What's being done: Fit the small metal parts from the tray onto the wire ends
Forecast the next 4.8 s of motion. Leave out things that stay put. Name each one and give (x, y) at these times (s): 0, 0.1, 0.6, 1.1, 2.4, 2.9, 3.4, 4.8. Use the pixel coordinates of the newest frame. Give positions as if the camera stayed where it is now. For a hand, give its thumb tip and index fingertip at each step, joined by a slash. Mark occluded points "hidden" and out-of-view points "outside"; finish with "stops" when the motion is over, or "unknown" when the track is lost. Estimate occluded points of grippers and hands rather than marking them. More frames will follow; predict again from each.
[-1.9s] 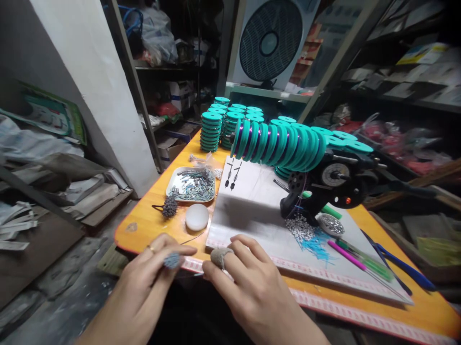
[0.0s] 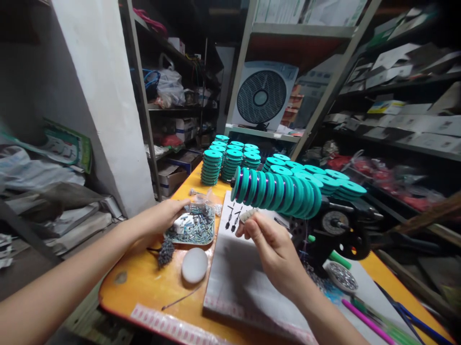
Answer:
small metal part with blue sleeve: hidden hidden hidden hidden hidden hidden (215, 309) outside
left hand: (192, 211)/(193, 211) (191, 213)/(192, 212) (194, 213)/(192, 213) (221, 229)/(224, 234) (187, 229)/(182, 229) (190, 229)/(184, 228) (216, 293)/(205, 296) outside
right hand: (248, 221)/(244, 241) (255, 218)/(247, 237) (265, 231)/(259, 249) (245, 279)/(246, 288) unknown

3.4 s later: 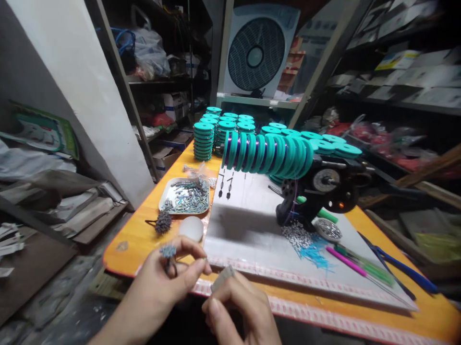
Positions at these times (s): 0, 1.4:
small metal part with blue sleeve: (207, 262) (203, 305)
left hand: (206, 248)/(199, 253) (197, 301)/(187, 315)

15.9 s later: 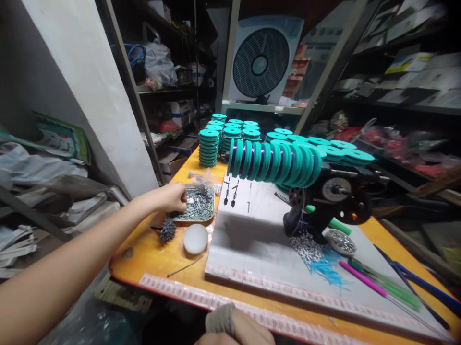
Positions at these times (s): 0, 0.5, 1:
small metal part with blue sleeve: hidden (204, 291) (205, 307)
left hand: (192, 205)/(183, 205) (206, 293)/(204, 288) (206, 304)/(204, 300)

